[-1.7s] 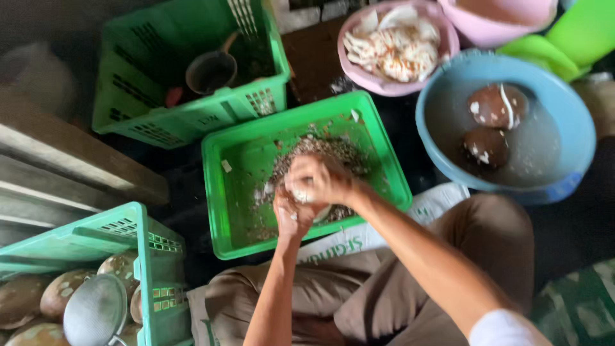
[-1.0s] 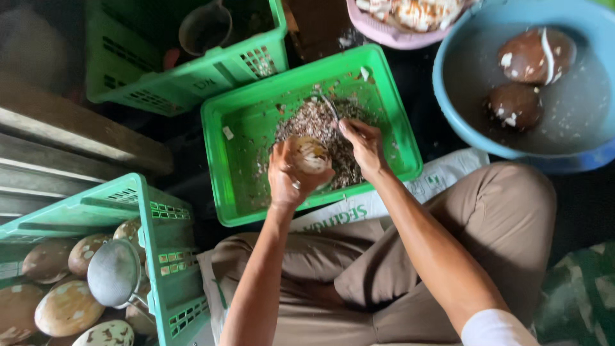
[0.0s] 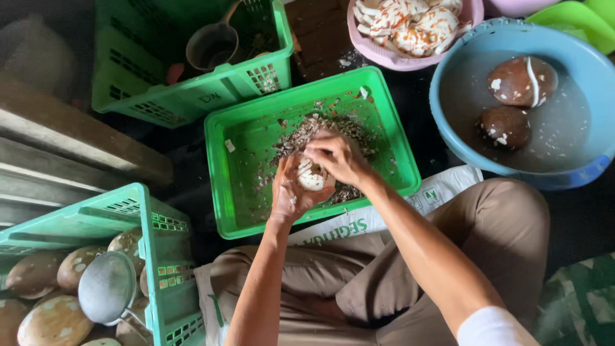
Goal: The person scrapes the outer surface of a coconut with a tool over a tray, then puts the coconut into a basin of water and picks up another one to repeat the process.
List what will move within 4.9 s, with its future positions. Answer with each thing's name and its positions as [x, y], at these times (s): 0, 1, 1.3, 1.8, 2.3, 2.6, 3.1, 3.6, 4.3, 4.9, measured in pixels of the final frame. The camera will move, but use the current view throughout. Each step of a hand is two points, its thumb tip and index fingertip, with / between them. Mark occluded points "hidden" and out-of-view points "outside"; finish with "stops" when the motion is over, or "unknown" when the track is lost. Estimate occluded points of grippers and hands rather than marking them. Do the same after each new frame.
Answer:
metal peeler: [306, 150] hidden hidden hidden hidden [296, 163] [295, 155] hidden hidden hidden
left hand: [331, 192]/[305, 153] [333, 183]/[299, 151] [330, 194]/[299, 160] [336, 181]/[298, 150] [331, 178]/[285, 153] [329, 182]/[308, 152] [338, 180]/[302, 151] [336, 187]/[305, 147] [340, 189]/[301, 149] [340, 191]/[300, 147]
right hand: [308, 156]/[307, 154] [316, 153]/[321, 164] [315, 162]/[318, 173] [310, 147]/[311, 152] [322, 151]/[322, 151] [310, 166]/[309, 164] [312, 158]/[312, 159] [320, 150]/[319, 150] [323, 157]/[321, 159] [323, 147]/[324, 147]

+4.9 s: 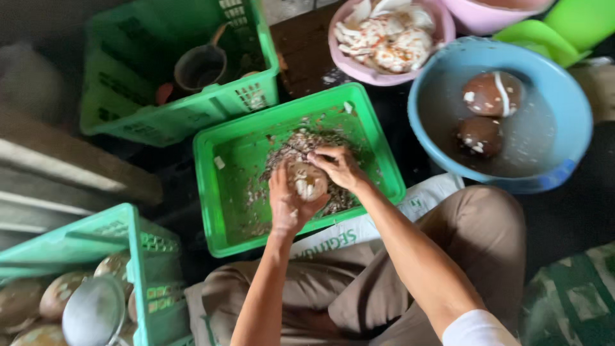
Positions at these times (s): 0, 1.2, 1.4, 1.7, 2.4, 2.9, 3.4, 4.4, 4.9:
peeled white coconut: [307, 183] [305, 183] [307, 184] [305, 181] [308, 182] [307, 179] [305, 185] [295, 176] [311, 168]
metal peeler: hidden hidden [276, 174] [277, 168] [288, 145] [291, 157] [293, 169] [326, 152] [361, 179]
left hand: [328, 200]/[288, 158] [324, 197]/[290, 165] [323, 205]/[291, 167] [328, 196]/[289, 166] [321, 205]/[293, 159] [332, 194]/[290, 159] [325, 199]/[294, 166] [311, 188]/[279, 162] [297, 166]/[288, 152]
right hand: [310, 157]/[311, 157] [314, 173]/[313, 172] [302, 174]/[301, 172] [310, 172]/[306, 169] [301, 151]/[300, 153] [302, 164]/[300, 168] [311, 175]/[310, 171] [333, 152]/[321, 149] [323, 173]/[324, 136]

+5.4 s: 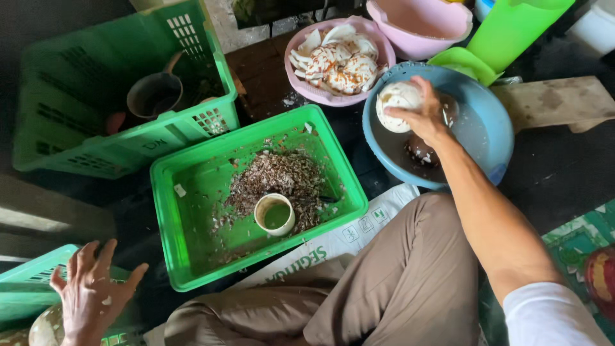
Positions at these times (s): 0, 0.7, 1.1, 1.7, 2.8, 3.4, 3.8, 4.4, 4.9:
peeled white coconut: [400, 106] [388, 120] [394, 120] [396, 118] [447, 81] [389, 121] [384, 118] [408, 89] [394, 100]
left hand: [145, 271]/[114, 241] [211, 201]/[188, 174] [410, 164]/[406, 166] [422, 177]/[416, 176] [252, 176]/[252, 163] [196, 239]/[189, 229] [192, 236]/[186, 228] [192, 233]/[182, 226] [191, 230]/[179, 224]
right hand: [387, 114]/[412, 77] [392, 101]/[400, 110] [417, 117]/[415, 110] [386, 133]/[393, 100] [494, 74]/[456, 68] [396, 128]/[378, 115] [393, 136]/[388, 104] [421, 85]/[437, 72] [408, 86]/[413, 89]

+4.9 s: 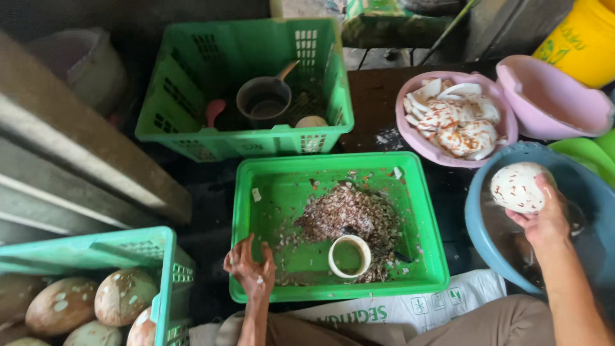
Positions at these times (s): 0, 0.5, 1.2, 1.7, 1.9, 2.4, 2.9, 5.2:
peeled white coconut: [521, 187] [377, 85] [299, 97] stops
brown coconut with white stripe: [559, 207] [559, 207] [559, 207] [559, 207] [559, 207] [559, 207] [559, 207] outside
small brown speckled coconut: [551, 252] [551, 252] [551, 252] [551, 252] [551, 252] [502, 228] [523, 223] [522, 219]
left hand: [264, 246]/[253, 235] [267, 242]/[259, 233] [266, 240]/[259, 234] [269, 242]/[263, 233] [254, 226]/[248, 220] [188, 291]/[153, 244] [184, 287]/[154, 245] [178, 274]/[156, 257]
right hand: [540, 176]/[539, 178] [370, 100]/[401, 56] [311, 108]/[296, 81] [497, 174]/[494, 167] [576, 208]/[578, 203] [493, 246]/[503, 207] [537, 221]/[547, 208] outside

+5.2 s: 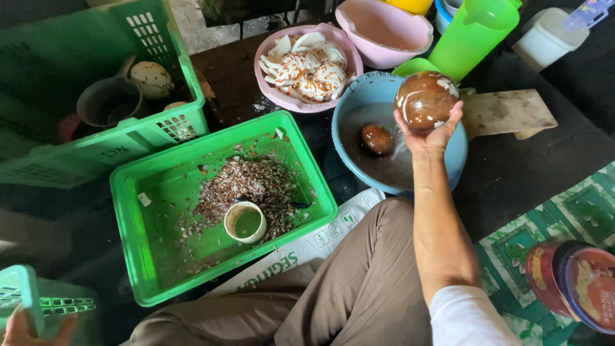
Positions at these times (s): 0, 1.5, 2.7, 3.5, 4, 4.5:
brown coconut with white stripe: [427, 102] [388, 97] [404, 103] [225, 224] [229, 224] [233, 218]
left hand: [72, 311]/[33, 304] [65, 323]/[39, 331] [67, 319]/[28, 311] [68, 317]/[41, 314] [196, 256]/[139, 241] [259, 239]/[214, 201]
right hand: [460, 101]/[434, 96] [377, 110]/[425, 93] [423, 107]/[413, 98] [234, 248]/[213, 220] [291, 185]/[291, 178] [287, 210]/[285, 197]

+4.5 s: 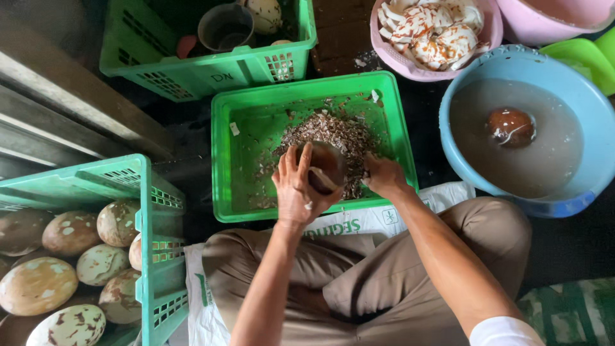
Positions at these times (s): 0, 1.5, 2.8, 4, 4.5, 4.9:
metal peeler: [366, 173] [274, 152] [265, 173] [335, 152] stops
brown coconut with white stripe: [320, 167] [296, 171] [294, 179] [297, 164] stops
left hand: [340, 196]/[308, 145] [317, 193]/[284, 146] [300, 168]/[281, 141] [318, 186]/[279, 144] stops
right hand: [365, 177]/[367, 164] [293, 162]/[290, 156] [293, 165]/[290, 164] [342, 159]/[340, 157] stops

